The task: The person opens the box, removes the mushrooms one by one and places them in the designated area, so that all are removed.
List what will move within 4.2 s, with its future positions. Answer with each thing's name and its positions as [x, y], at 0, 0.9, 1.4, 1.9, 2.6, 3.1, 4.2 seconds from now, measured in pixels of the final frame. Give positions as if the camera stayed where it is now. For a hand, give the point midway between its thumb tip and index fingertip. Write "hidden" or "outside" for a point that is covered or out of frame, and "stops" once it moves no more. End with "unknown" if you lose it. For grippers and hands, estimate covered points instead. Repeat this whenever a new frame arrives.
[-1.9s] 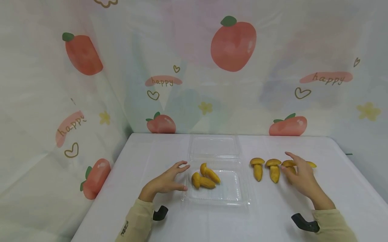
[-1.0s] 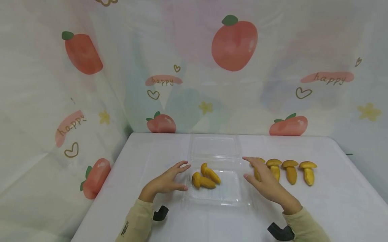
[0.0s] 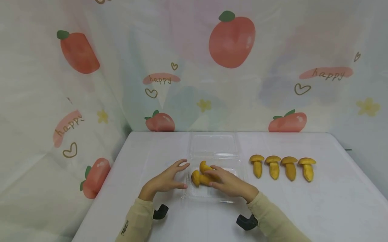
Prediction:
yellow mushroom: [207, 169] [214, 166] [222, 167] [235, 166] [260, 163] [278, 160] [309, 157]
right hand: [214, 177] [224, 165] [230, 165] [242, 164] [267, 160] [284, 157] [314, 154]

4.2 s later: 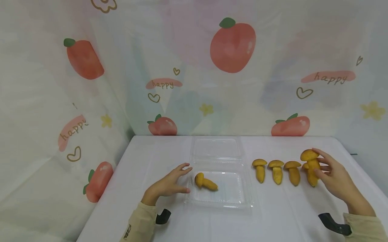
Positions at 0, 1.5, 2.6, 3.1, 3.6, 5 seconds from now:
yellow mushroom: [312, 161] [335, 169] [332, 175] stops
right hand: [317, 158] [344, 165] [343, 172] [343, 172] [343, 171] [347, 165]

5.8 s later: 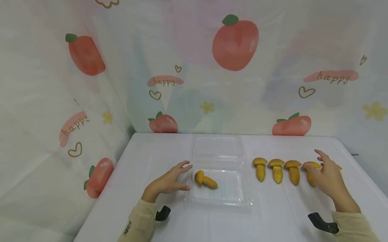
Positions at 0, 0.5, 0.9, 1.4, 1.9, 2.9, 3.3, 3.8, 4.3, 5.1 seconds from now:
yellow mushroom: [206, 180] [206, 180] [206, 180] [206, 180] [206, 180] [204, 181] [204, 182] [210, 175] [224, 163] [252, 158]
right hand: [316, 156] [294, 157] [264, 162] [227, 172] [213, 177] [209, 181] [208, 181] [212, 178] [227, 162] [257, 157]

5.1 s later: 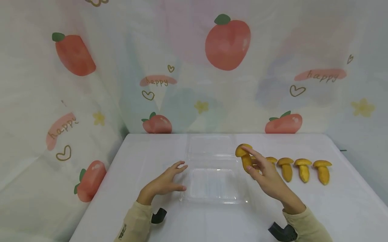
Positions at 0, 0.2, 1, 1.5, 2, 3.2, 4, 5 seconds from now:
yellow mushroom: [246, 157] [259, 153] [286, 149] [299, 150] [306, 151] [329, 158] [340, 164] [346, 169]
right hand: [251, 156] [262, 154] [288, 150] [302, 147] [309, 149] [332, 156] [343, 160] [353, 165]

